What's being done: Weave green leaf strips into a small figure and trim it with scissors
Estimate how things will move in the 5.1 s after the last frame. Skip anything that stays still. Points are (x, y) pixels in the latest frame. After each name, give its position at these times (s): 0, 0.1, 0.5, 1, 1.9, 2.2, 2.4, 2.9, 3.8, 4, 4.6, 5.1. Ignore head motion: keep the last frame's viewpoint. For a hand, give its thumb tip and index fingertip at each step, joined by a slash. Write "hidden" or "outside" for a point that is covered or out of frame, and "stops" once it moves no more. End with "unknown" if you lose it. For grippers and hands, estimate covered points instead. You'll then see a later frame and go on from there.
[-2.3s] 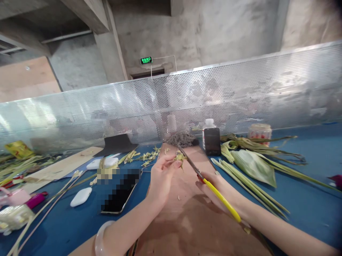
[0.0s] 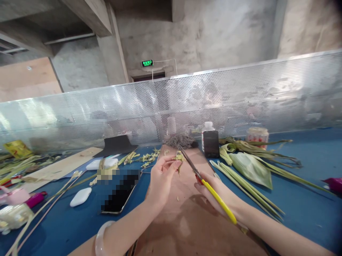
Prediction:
scissors with yellow and red handles: (203, 181) (202, 182) (202, 182) (202, 181) (203, 179) (209, 169) (208, 167) (204, 177) (203, 178) (203, 177) (205, 174) (206, 171)
small woven green leaf figure: (179, 158) (179, 158) (180, 159) (181, 160) (178, 158) (176, 156) (177, 156) (179, 159) (180, 160) (180, 161) (182, 165) (185, 169)
left hand: (179, 162)/(178, 157) (180, 162)/(178, 158) (181, 163)/(179, 158) (182, 164)/(180, 160) (179, 162)/(177, 157) (176, 159)/(175, 154) (176, 160)/(175, 154) (179, 162)/(178, 155) (181, 163)/(180, 157) (181, 163)/(179, 158) (181, 164)/(182, 161) (182, 163)/(186, 167)
right hand: (196, 183)/(200, 189) (195, 184)/(200, 189) (196, 184)/(200, 190) (196, 182)/(200, 190) (197, 178)/(201, 187) (207, 171)/(214, 176) (203, 170)/(207, 176) (197, 180)/(205, 179) (198, 180)/(203, 177) (198, 179)/(203, 177) (201, 177)/(206, 173) (204, 176)/(207, 169)

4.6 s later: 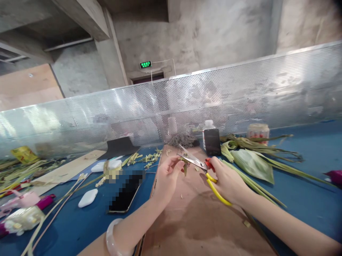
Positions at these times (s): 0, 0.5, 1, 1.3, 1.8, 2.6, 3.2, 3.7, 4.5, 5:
scissors with yellow and red handles: (207, 171) (208, 168) (208, 169) (208, 169) (214, 163) (230, 174) stops
small woven green leaf figure: (185, 164) (187, 167) (187, 167) (187, 168) (179, 157) (157, 151) (164, 153) (168, 153) (174, 156) (175, 157)
left hand: (183, 162)/(184, 159) (184, 161)/(188, 165) (185, 162)/(189, 167) (185, 161)/(188, 167) (178, 157)/(179, 157) (156, 149)/(157, 151) (163, 151)/(164, 153) (167, 151)/(167, 154) (172, 153)/(173, 155) (174, 155)/(175, 156)
right hand: (204, 174)/(208, 170) (207, 174)/(209, 166) (208, 174)/(211, 169) (208, 174)/(212, 169) (214, 167)/(220, 167) unknown

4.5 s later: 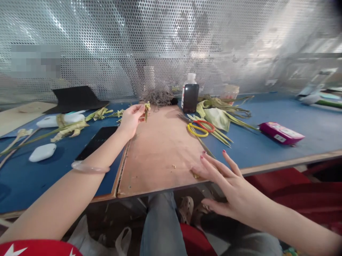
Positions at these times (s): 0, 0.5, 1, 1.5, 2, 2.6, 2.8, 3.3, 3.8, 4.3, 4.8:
small woven green leaf figure: (147, 109) (149, 110) (152, 112) (154, 113) (153, 114) (153, 114) (150, 112) (149, 112) (145, 110) (148, 111) (149, 112)
left hand: (145, 106)/(147, 108) (147, 107)/(148, 109) (151, 110)/(152, 112) (152, 111)/(154, 113) (153, 112)/(154, 114) (152, 111)/(153, 113) (150, 110)/(151, 113) (148, 110)/(150, 113) (144, 109)/(146, 111) (146, 109)/(148, 113) (148, 110)/(150, 114)
right hand: (205, 193)/(202, 160) (202, 171)/(199, 144) (189, 170)/(179, 153) (208, 190)/(193, 159) (177, 189)/(164, 151) (188, 159)/(181, 142) (169, 153)/(166, 135) (165, 137)/(163, 129) (161, 173)/(150, 149) (149, 202)/(135, 166) (144, 200)/(135, 165)

